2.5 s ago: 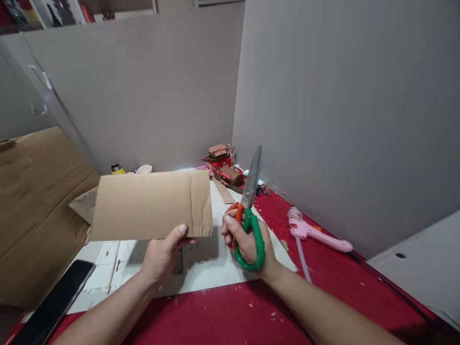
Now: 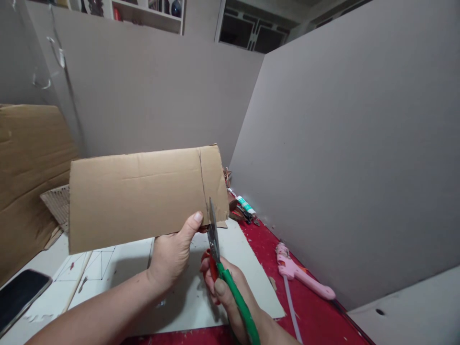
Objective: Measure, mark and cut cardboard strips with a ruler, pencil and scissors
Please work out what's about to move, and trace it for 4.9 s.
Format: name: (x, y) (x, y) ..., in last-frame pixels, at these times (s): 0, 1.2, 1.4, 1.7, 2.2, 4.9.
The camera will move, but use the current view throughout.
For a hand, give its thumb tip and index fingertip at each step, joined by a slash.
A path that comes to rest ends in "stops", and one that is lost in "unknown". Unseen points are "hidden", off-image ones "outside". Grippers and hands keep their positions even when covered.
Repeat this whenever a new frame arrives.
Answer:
brown cardboard sheet: (146, 198) (152, 203) (151, 205) (163, 217) (141, 288) (140, 320)
green and orange scissors: (220, 265) (221, 259) (221, 259) (231, 266) (237, 312) (239, 329)
left hand: (199, 211)/(205, 227) (201, 217)/(206, 233) (201, 215)/(206, 232) (200, 256)/(195, 278) (176, 238)/(176, 242) (173, 251)/(182, 256)
right hand: (215, 281)/(200, 274) (212, 264)/(206, 277) (212, 263)/(210, 280) (222, 269)/(230, 297) (237, 332)/outside (237, 342)/outside

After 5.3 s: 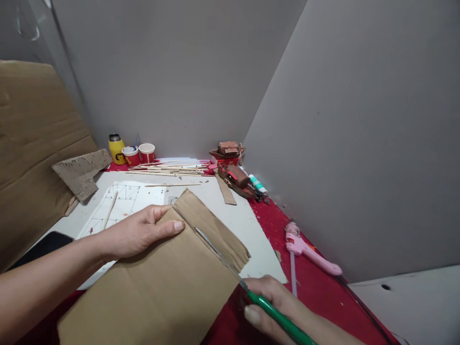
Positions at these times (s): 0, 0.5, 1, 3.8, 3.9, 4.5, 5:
brown cardboard sheet: (158, 283) (160, 283) (155, 289) (167, 299) (168, 300) (166, 243) (261, 273)
green and orange scissors: (249, 292) (248, 291) (243, 289) (238, 271) (239, 273) (274, 248) (331, 268)
cardboard strip: hidden hidden hidden (239, 243) (238, 244) (236, 230) (236, 229)
left hand: (189, 225)/(195, 231) (196, 228)/(200, 238) (196, 228)/(200, 237) (217, 242)/(210, 258) (218, 246)/(214, 260) (161, 183)/(164, 187) (207, 190)/(210, 197)
right hand: (244, 307)/(244, 321) (241, 304)/(223, 314) (232, 299)/(208, 292) (229, 286)/(220, 296) (231, 278)/(235, 305) (256, 250)/(249, 265) (300, 269)/(282, 258)

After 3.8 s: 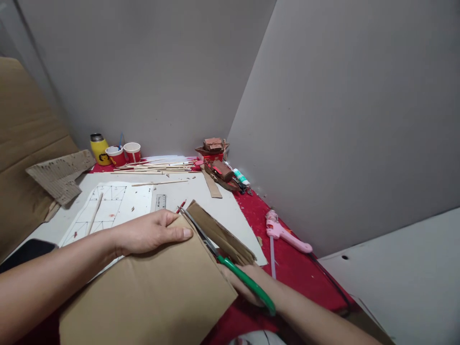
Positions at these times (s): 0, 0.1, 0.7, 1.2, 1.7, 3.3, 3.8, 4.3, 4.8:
brown cardboard sheet: (152, 290) (154, 291) (154, 240) (241, 257) (292, 298) (246, 287) (217, 272) (173, 303) (175, 318)
green and orange scissors: (221, 259) (222, 260) (252, 234) (298, 245) (373, 299) (293, 248) (263, 233) (257, 252) (259, 262)
cardboard strip: (221, 233) (221, 234) (219, 222) (219, 220) (219, 218) (37, 233) (83, 207) stops
left hand: (198, 233)/(194, 249) (200, 236)/(197, 250) (146, 182)/(150, 186) (190, 186)/(195, 193) (215, 212)/(213, 205) (29, 246)/(32, 235) (144, 195)/(149, 204) (164, 244)/(165, 231) (162, 267)/(164, 263)
right hand: (213, 273)/(206, 283) (214, 265)/(220, 290) (237, 237)/(232, 252) (272, 249)/(259, 242) (331, 289)/(314, 277) (262, 253)/(272, 259) (238, 244)/(235, 241) (243, 260)/(237, 265) unknown

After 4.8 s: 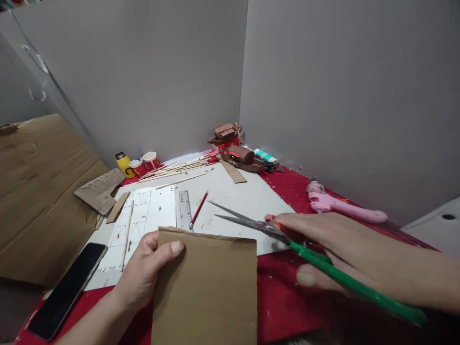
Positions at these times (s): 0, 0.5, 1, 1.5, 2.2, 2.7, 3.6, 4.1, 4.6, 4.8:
brown cardboard sheet: (206, 289) (201, 286) (208, 284) (192, 197) (166, 157) (156, 164) (165, 168) stops
green and orange scissors: (297, 234) (302, 246) (261, 207) (313, 167) (270, 201) (260, 206) (258, 206) stops
left hand: (185, 243)/(189, 243) (178, 237)/(179, 229) (198, 226)/(193, 233) unknown

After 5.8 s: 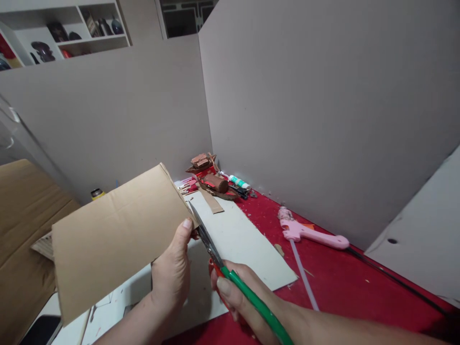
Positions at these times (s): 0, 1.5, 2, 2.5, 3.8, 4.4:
brown cardboard sheet: (119, 239) (128, 238) (131, 239) (140, 237) (135, 336) (142, 339)
green and orange scissors: (221, 267) (221, 263) (220, 260) (219, 258) (216, 301) (218, 305)
left hand: (185, 219)/(181, 216) (190, 226)/(190, 231) (193, 227)/(197, 236) (199, 230)/(202, 240) (135, 276)/(133, 269) (139, 279)/(135, 273)
right hand: (217, 278)/(221, 295) (211, 266)/(224, 289) unknown

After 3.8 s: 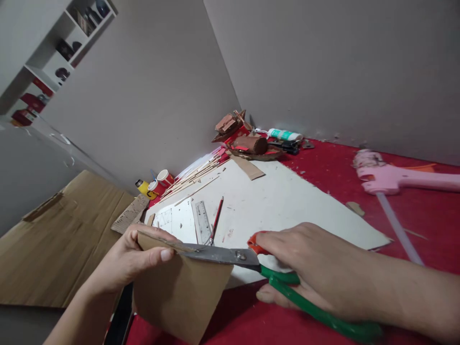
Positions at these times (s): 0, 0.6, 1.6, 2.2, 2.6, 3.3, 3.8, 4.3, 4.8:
brown cardboard sheet: (183, 292) (188, 296) (188, 298) (195, 303) (193, 307) (206, 298) (200, 311) (196, 327) (193, 336)
green and orange scissors: (262, 266) (265, 270) (261, 274) (263, 279) (262, 280) (265, 264) (265, 270) (268, 281) (268, 291)
left hand: (174, 249)/(172, 243) (175, 251)/(174, 247) (178, 252)/(173, 246) (190, 259)/(187, 258) (192, 262)/(193, 264) (191, 248)/(188, 262) (186, 262)/(181, 269) (184, 281)/(178, 290) (181, 283)/(174, 297)
right hand: (257, 285)/(273, 270) (258, 291)/(275, 272) (262, 305)/(279, 284) (261, 305)/(272, 287) (261, 307)/(274, 293) (261, 298)/(266, 272) (269, 311)/(276, 277) (268, 319)/(276, 280) (269, 330)/(283, 300)

